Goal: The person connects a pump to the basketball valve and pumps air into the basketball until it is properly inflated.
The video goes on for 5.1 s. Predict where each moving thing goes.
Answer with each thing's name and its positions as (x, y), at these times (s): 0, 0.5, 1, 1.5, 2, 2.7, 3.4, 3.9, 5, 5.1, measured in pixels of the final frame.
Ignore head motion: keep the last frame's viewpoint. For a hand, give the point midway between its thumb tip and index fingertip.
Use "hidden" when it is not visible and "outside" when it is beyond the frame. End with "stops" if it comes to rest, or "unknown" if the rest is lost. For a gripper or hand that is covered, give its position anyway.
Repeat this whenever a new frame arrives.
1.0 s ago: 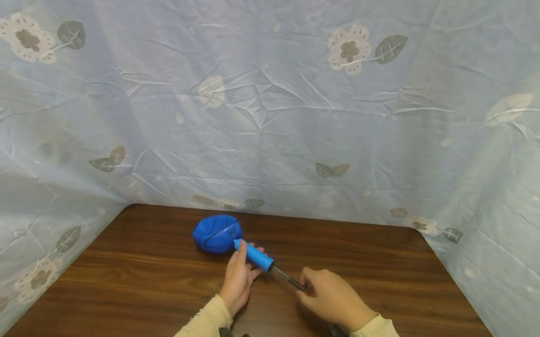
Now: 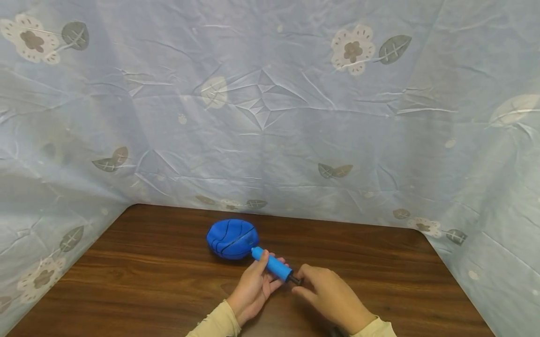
small blue basketball: (232, 240) (222, 234) (213, 232) (230, 241) (230, 241) (227, 239) (224, 239) (231, 241) (220, 235) (221, 235)
blue hand pump with black plunger: (277, 268) (266, 260) (258, 257) (277, 271) (276, 271) (272, 268) (271, 267) (278, 272) (265, 263) (266, 264)
left hand: (271, 252) (255, 242) (248, 240) (270, 254) (268, 252) (263, 249) (264, 250) (271, 255) (259, 247) (260, 248)

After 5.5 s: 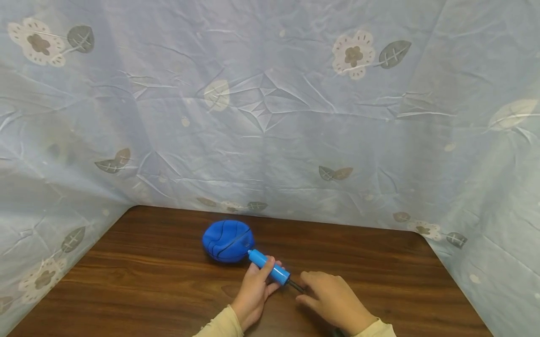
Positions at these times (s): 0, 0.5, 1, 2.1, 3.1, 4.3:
left hand: (271, 256) (277, 259) (273, 256) (259, 248) (274, 260) (273, 257)

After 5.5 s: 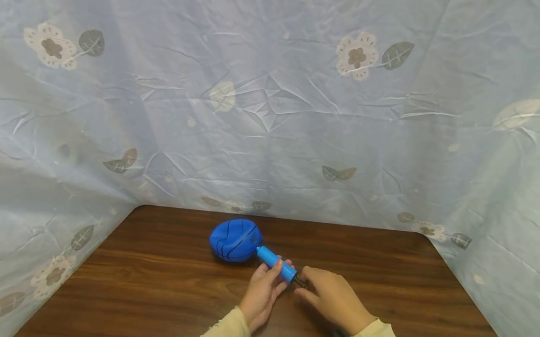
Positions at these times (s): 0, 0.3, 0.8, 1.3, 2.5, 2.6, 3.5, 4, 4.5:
small blue basketball: (235, 241) (235, 240) (235, 239) (232, 238) (225, 234) (225, 234) (238, 242) (229, 239) (222, 235)
blue hand pump with black plunger: (282, 267) (281, 268) (278, 266) (278, 265) (266, 259) (267, 260) (283, 269) (272, 261) (265, 259)
left hand: (280, 258) (276, 256) (274, 253) (274, 254) (259, 246) (259, 246) (277, 257) (264, 248) (257, 244)
right hand: (296, 287) (295, 288) (304, 298) (304, 295) (305, 291) (306, 291) (301, 289) (306, 287) (310, 287)

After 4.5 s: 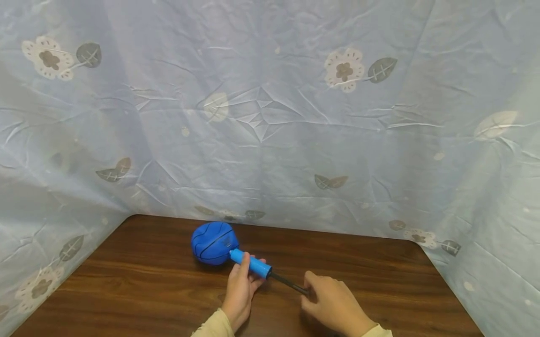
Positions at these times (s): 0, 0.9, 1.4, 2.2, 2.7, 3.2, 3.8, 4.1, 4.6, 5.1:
small blue basketball: (215, 243) (231, 252) (226, 250) (218, 246) (230, 253) (228, 252) (216, 246) (214, 245) (220, 249) (229, 254)
blue hand pump with black plunger: (257, 267) (277, 280) (270, 275) (264, 271) (277, 280) (273, 277) (260, 271) (258, 269) (266, 275) (276, 281)
left hand: (249, 253) (273, 267) (263, 261) (257, 259) (273, 268) (266, 264) (252, 255) (251, 254) (261, 262) (272, 269)
right hand: (303, 295) (293, 299) (294, 298) (299, 298) (293, 299) (294, 299) (299, 299) (297, 300) (298, 300) (293, 301)

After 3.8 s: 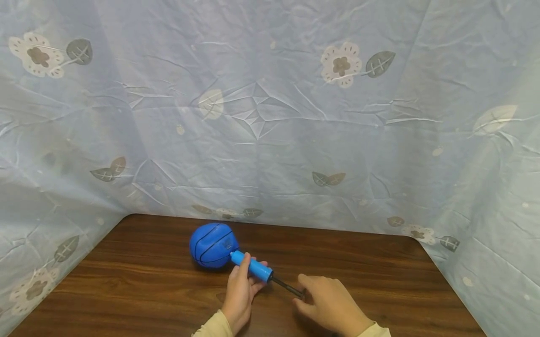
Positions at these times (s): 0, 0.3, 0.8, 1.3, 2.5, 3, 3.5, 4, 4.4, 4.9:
small blue basketball: (213, 245) (211, 244) (217, 248) (226, 253) (225, 252) (225, 252) (220, 250) (218, 249) (219, 248) (227, 251)
blue hand pump with black plunger: (258, 270) (256, 268) (264, 273) (274, 279) (273, 276) (272, 276) (266, 272) (264, 271) (267, 272) (273, 277)
left hand: (250, 254) (248, 253) (259, 260) (270, 267) (268, 264) (266, 263) (261, 260) (260, 259) (264, 261) (272, 265)

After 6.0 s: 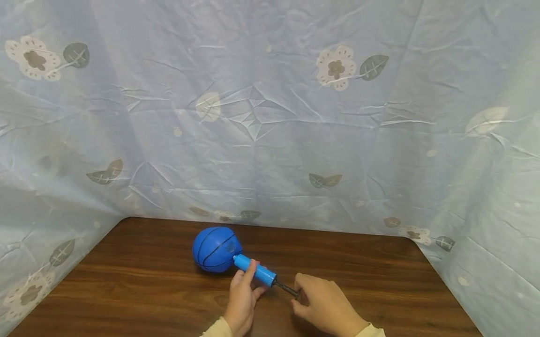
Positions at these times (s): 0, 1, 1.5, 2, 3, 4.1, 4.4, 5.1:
blue hand pump with black plunger: (261, 273) (267, 276) (272, 279) (270, 279) (260, 274) (272, 280) (271, 279) (259, 272)
left hand: (255, 260) (265, 264) (270, 268) (266, 266) (255, 259) (269, 268) (264, 264) (251, 257)

